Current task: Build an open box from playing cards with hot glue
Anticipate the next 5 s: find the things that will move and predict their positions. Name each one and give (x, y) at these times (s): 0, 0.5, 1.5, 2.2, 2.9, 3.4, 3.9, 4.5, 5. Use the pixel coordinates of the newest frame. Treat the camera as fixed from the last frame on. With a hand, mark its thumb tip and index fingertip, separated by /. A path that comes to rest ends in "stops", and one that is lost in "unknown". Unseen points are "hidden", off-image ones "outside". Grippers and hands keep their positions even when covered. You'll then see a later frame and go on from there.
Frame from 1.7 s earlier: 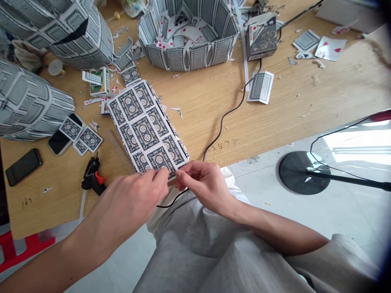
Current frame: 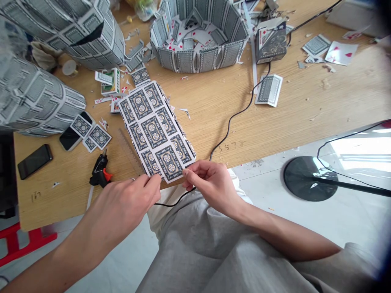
red utility knife: hidden hidden (155, 195) (158, 194) (152, 193) (149, 179) (152, 177) (149, 181) (154, 189)
left hand: (145, 186)/(147, 200) (141, 186)/(144, 200) (167, 181)/(164, 173) (171, 181)/(166, 176) (165, 179)/(165, 184) (163, 170)/(151, 182) (164, 169)/(155, 178) (162, 170)/(159, 177) (166, 177)/(163, 177)
right hand: (180, 171)/(185, 179) (180, 170)/(185, 179) (177, 181)/(171, 173) (176, 181)/(174, 171) (176, 175)/(175, 175) (182, 161)/(170, 158) (179, 161)/(169, 165) (174, 163)/(173, 169) (177, 172)/(174, 171)

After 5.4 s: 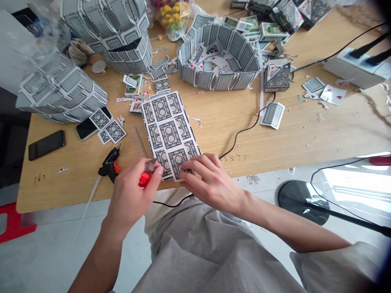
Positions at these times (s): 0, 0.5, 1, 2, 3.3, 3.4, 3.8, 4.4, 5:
red utility knife: (145, 178) (142, 175) (152, 173) (154, 173) (163, 194) stops
left hand: (158, 167)/(157, 168) (157, 167)/(151, 168) (170, 169)/(159, 168) (168, 167)/(155, 172) (171, 187)/(164, 187) stops
right hand: (184, 180)/(180, 178) (179, 183)/(177, 182) (180, 179)/(175, 181) (179, 180)/(171, 183) (185, 183)/(174, 182) stops

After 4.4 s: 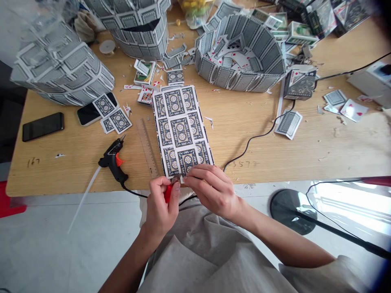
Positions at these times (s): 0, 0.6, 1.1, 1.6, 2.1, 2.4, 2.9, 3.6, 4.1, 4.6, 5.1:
red utility knife: (168, 193) (168, 194) (169, 194) (169, 194) (170, 194) (151, 199) (156, 154) stops
narrow playing card strip: hidden hidden hidden hidden hidden hidden hidden hidden (186, 181) (190, 184) (196, 186)
left hand: (176, 187)/(168, 186) (176, 187)/(169, 187) (176, 187)/(170, 189) (177, 186)/(171, 189) (177, 185)/(172, 190) (164, 188)/(151, 190) (180, 156)/(155, 140) stops
right hand: (191, 184)/(183, 182) (192, 183)/(183, 182) (192, 184)/(183, 182) (191, 185)/(183, 182) (191, 186)/(183, 183) (192, 185)/(183, 182) (188, 186)/(181, 187) (189, 186)/(185, 189) (201, 183)/(191, 180) (207, 183)/(195, 181) (213, 182)/(201, 182)

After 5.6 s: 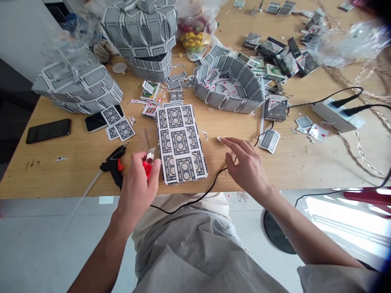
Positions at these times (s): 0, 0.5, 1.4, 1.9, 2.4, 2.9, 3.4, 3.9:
red utility knife: (147, 166) (143, 155) (145, 159) stops
black hot glue gun: (113, 163) (113, 163) (113, 160) (105, 160) (105, 162) (102, 162) (104, 164) (118, 149)
left hand: (157, 161)/(149, 157) (147, 140)/(144, 137) (120, 164)/(111, 178) (111, 167)/(111, 175) (107, 166)/(114, 171) (121, 164)/(116, 169) (120, 167)/(117, 169) (133, 152)/(134, 155)
right hand: (228, 152)/(218, 141) (188, 182)/(184, 174) (191, 181)/(184, 176) (197, 180)/(186, 174) (201, 174)/(192, 171) (201, 114)/(196, 112) (167, 120)/(168, 103) (185, 128)/(175, 115)

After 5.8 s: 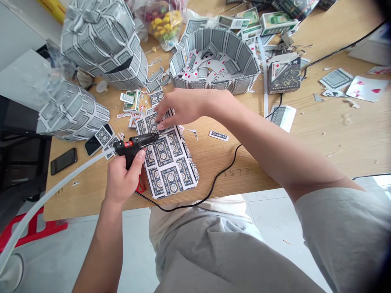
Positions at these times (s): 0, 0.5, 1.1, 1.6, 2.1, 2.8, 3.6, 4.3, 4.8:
black hot glue gun: (133, 146) (132, 147) (127, 149) (123, 152) (120, 156) (100, 181) (102, 182) stops
left hand: (144, 152)/(142, 168) (141, 153)/(137, 172) (136, 157)/(131, 175) (132, 159)/(127, 178) (128, 164)/(130, 175) (103, 184)/(118, 185) (106, 185)/(119, 188) stops
right hand: (159, 127)/(158, 118) (160, 130)/(157, 122) (159, 130)/(159, 123) (159, 131)/(158, 124) (162, 131)/(157, 125) (155, 134)/(155, 124) (152, 138)/(157, 122) (157, 137)/(159, 122) (151, 128)/(155, 117)

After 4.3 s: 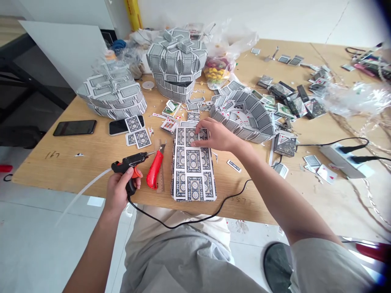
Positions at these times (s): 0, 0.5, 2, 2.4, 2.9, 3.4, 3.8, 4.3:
right hand: (191, 145)/(197, 135) (189, 136)/(196, 130) (210, 157)/(209, 156) (200, 174)/(193, 168) (201, 163)/(198, 152) (198, 163)/(193, 151) (197, 162)/(194, 153) (216, 152)/(218, 154)

